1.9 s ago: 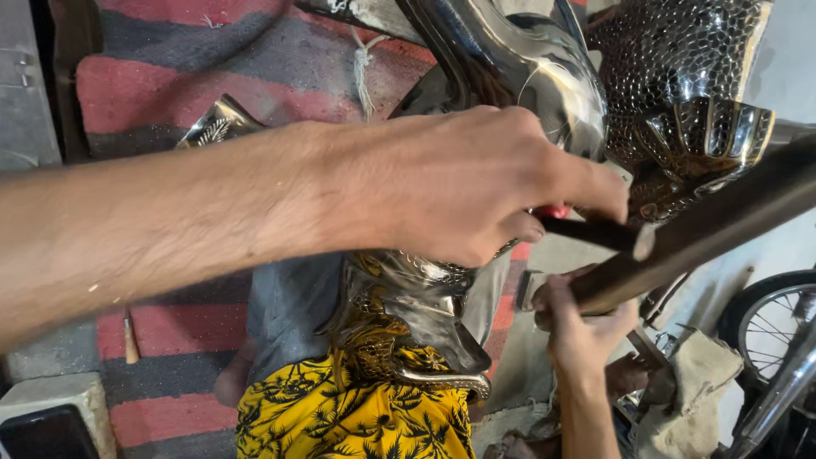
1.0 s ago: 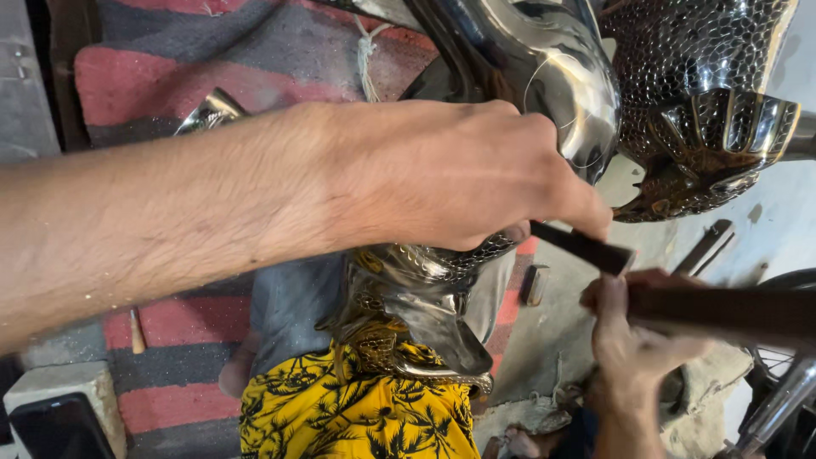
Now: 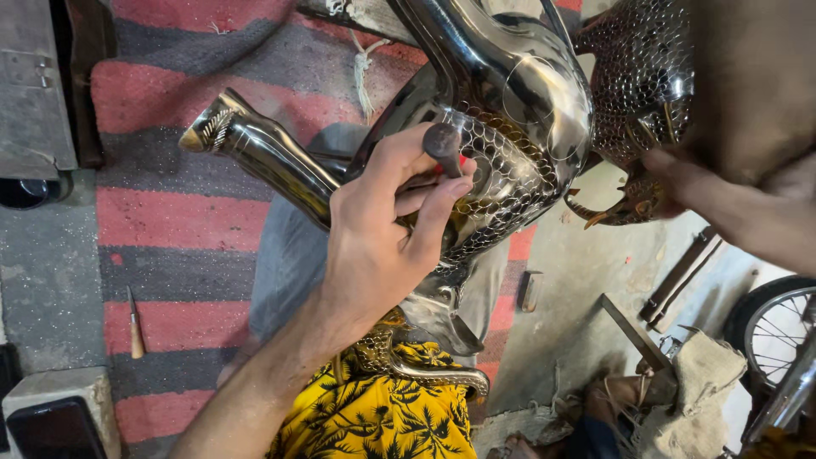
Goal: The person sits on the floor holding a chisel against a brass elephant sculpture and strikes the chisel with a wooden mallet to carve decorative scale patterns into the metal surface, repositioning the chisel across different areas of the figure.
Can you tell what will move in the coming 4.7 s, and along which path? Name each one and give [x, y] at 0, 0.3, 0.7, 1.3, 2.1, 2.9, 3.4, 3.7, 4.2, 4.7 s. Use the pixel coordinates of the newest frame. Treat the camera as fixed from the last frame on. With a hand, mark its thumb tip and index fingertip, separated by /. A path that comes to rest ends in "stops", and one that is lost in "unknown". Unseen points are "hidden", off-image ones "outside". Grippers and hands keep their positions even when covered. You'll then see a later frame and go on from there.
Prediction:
dark metal chisel: [446, 150] [433, 163] [451, 167] [505, 156] [543, 238] [519, 270] [570, 207] [561, 241] [555, 227] [539, 182]
wooden mallet stick: [752, 83] [621, 56] [471, 112] [694, 85] [679, 267] [580, 306] [668, 261] [695, 283] [671, 221] [745, 164]
left hand: [457, 184]/[446, 139] [450, 183]/[428, 148] [457, 181]/[447, 155] [478, 190]/[492, 139] [494, 240]/[562, 232] [480, 225]/[525, 259] [517, 228]/[591, 189] [502, 232]/[576, 222] [496, 212]/[577, 208] [506, 202]/[548, 153]
right hand: [664, 162]/[670, 162] [636, 150]/[642, 78] [662, 156]/[644, 98] [658, 195]/[675, 138] [595, 261]/[625, 257] [547, 263]/[560, 276] [551, 284]/[581, 271] [579, 269]/[594, 278] [597, 253]/[612, 258] [647, 209]/[695, 199]

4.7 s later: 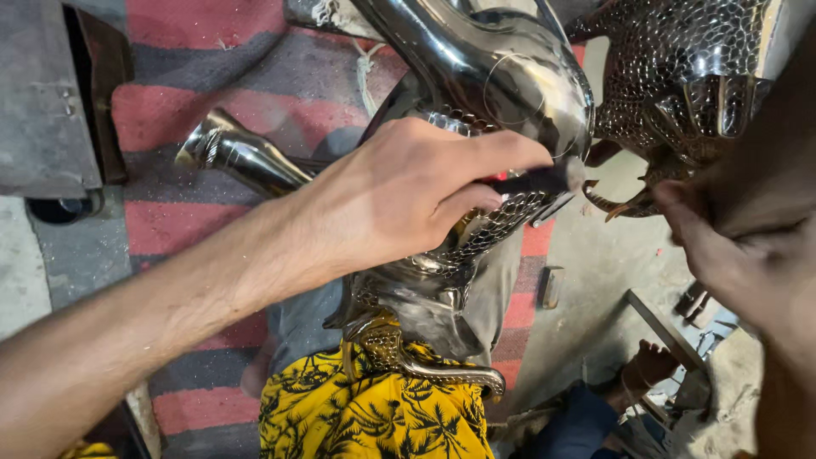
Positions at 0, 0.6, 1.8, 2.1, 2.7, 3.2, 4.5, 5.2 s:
dark metal chisel: [535, 181] [433, 151] [507, 169] [531, 202] [551, 168] [559, 215] [465, 151] [418, 171]
wooden mallet stick: [771, 147] [722, 76] [592, 88] [672, 162] [686, 264] [696, 223] [666, 50] [391, 93]
left hand: [503, 203]/[542, 151] [450, 181]/[431, 134] [478, 196]/[496, 146] [489, 215]/[540, 184] [499, 200]/[559, 141] [509, 230]/[597, 199] [468, 186]/[457, 141] [446, 183]/[418, 156]
right hand: [664, 199]/[716, 187] [645, 166]/[658, 127] [639, 176]/[657, 145] [619, 212]/[644, 209] [550, 249]/[563, 253] [579, 248]/[599, 242] [677, 150]/[655, 96] [630, 127]/[602, 49]

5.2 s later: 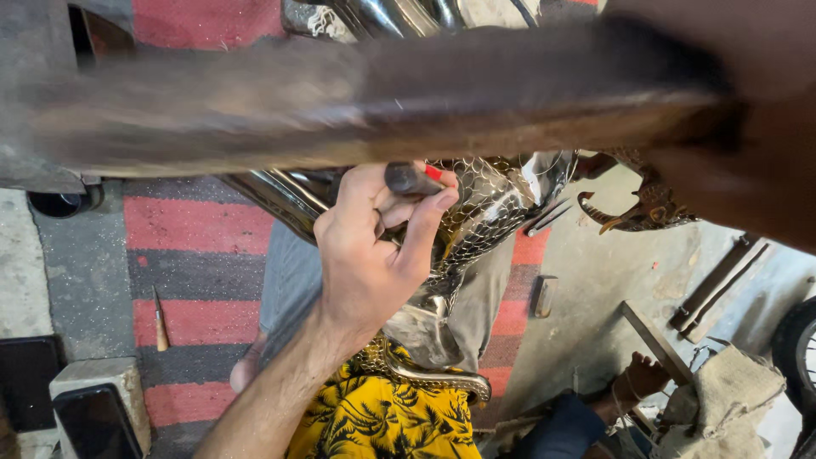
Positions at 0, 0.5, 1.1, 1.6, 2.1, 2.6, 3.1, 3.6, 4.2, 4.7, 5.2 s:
dark metal chisel: [413, 181] [436, 174] [485, 182] [533, 189] [567, 247] [568, 297] [570, 247] [538, 183] [491, 159] [433, 187] [522, 145]
wooden mallet stick: [389, 105] [418, 117] [510, 126] [641, 167] [659, 259] [706, 378] [707, 297] [612, 134] [754, 85] [476, 130] [755, 100]
left hand: [439, 194]/[413, 166] [454, 195]/[439, 175] [487, 203]/[505, 151] [489, 218]/[538, 168] [499, 235]/[553, 259] [508, 231]/[576, 258] [511, 208]/[587, 233] [501, 208]/[544, 157] [469, 196]/[473, 137] [447, 200]/[426, 171] [493, 189]/[518, 117]
right hand: [621, 146]/[595, 71] [597, 149]/[581, 81] [660, 196]/[670, 140] [593, 239]/[634, 220] [531, 270]/[534, 274] [605, 311]/[637, 325] [610, 281]/[639, 270] [670, 227]/[684, 224] [678, 157]/[649, 119] [647, 149]/[609, 96] [641, 199]/[641, 188]

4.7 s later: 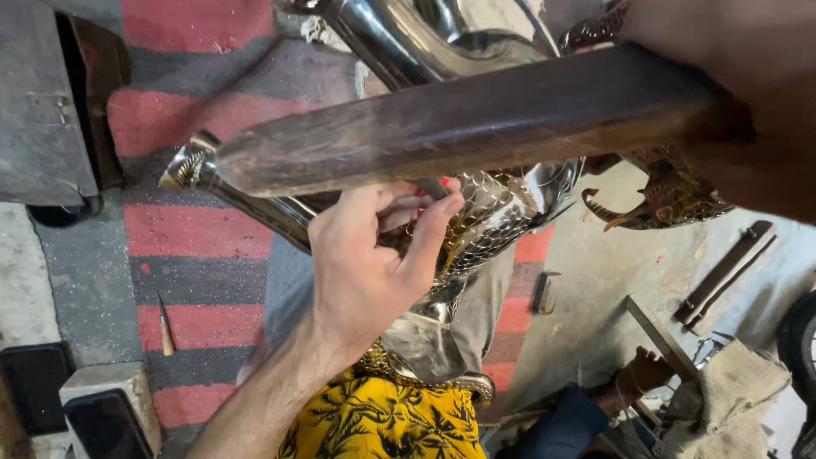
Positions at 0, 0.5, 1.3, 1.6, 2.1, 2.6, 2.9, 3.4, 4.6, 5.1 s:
dark metal chisel: [432, 187] [526, 145] [582, 267] [580, 220] [572, 244] [573, 215] [563, 200] [504, 124] [460, 118] [429, 127]
wooden mallet stick: [478, 125] [776, 92] [725, 341] [735, 270] [711, 246] [731, 274] [730, 238] [660, 71] [529, 51] [458, 55]
left hand: [448, 201]/[425, 170] [495, 191]/[522, 114] [505, 230]/[590, 249] [517, 213]/[602, 194] [498, 215]/[592, 220] [508, 218]/[597, 189] [510, 208]/[576, 175] [476, 172]/[492, 109] [452, 160]/[454, 98] [427, 159]/[419, 98]
right hand: [658, 145]/[618, 88] [650, 196]/[650, 184] [601, 275]/[634, 278] [641, 259]/[670, 259] [603, 276]/[625, 279] [647, 254]/[665, 258] [647, 235]/[661, 232] [662, 156]/[666, 93] [653, 141]/[659, 88] [642, 110]/[617, 35]

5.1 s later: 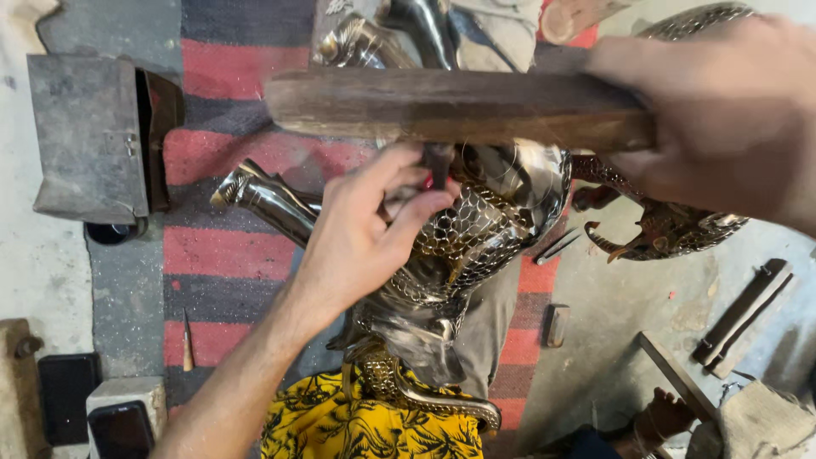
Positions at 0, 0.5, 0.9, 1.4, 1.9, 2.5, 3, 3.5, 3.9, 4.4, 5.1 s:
dark metal chisel: [439, 167] [365, 184] [245, 244] [271, 261] [260, 271] [279, 263] [291, 239] [509, 246] [544, 273] [491, 253] [451, 219]
wooden mallet stick: [465, 108] [504, 32] [544, 179] [569, 271] [583, 323] [486, 322] [544, 326] [655, 329] [709, 318] [662, 206] [623, 125]
left hand: [436, 194]/[431, 144] [393, 197]/[370, 162] [278, 256]/[248, 233] [299, 276]/[271, 250] [293, 283]/[257, 255] [316, 271]/[275, 244] [327, 250]/[293, 225] [479, 261]/[507, 227] [474, 242]/[557, 249] [474, 265]/[472, 241] [461, 239]/[449, 209]
right hand: [629, 155]/[601, 93] [570, 134]/[608, 79] outside outside [505, 357]/[514, 358] [459, 366]/[464, 355] [492, 352]/[502, 354] [571, 327]/[592, 326] [647, 289]/[667, 298] [601, 208]/[625, 190] [692, 216]/[695, 177]

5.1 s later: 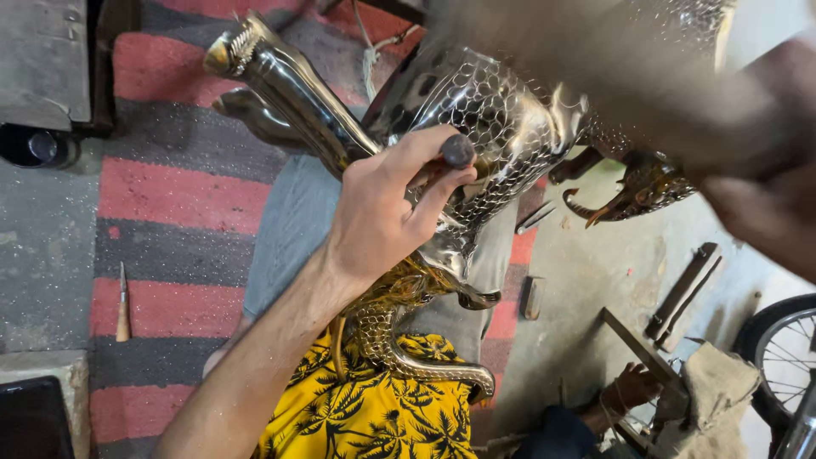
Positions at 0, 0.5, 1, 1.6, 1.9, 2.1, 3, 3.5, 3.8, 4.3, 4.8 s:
dark metal chisel: [458, 152] [515, 155] [555, 171] [546, 176] [543, 185] [541, 171] [451, 132] [419, 159] [420, 153] hidden hidden
wooden mallet stick: [612, 77] [672, 134] [630, 213] [697, 203] [648, 234] [737, 194] [475, 26] [435, 113] [386, 104] [386, 134] [394, 139]
left hand: [465, 177]/[458, 138] [485, 175]/[517, 130] [501, 170]/[560, 156] [503, 192]/[568, 157] [500, 195]/[562, 171] [497, 181]/[562, 156] [452, 161]/[450, 130] [439, 166]/[438, 155] [444, 168]/[439, 153] [443, 169]/[429, 154] [438, 170]/[433, 152]
right hand: [672, 161]/[676, 121] [667, 184]/[716, 168] [576, 247]/[600, 234] [579, 234]/[586, 236] [609, 226]/[631, 234] [613, 205]/[626, 212] [622, 127]/[652, 53] [597, 72]/[589, 40] [599, 99]/[591, 30] [598, 113]/[587, 64] [566, 77]/[545, 48]

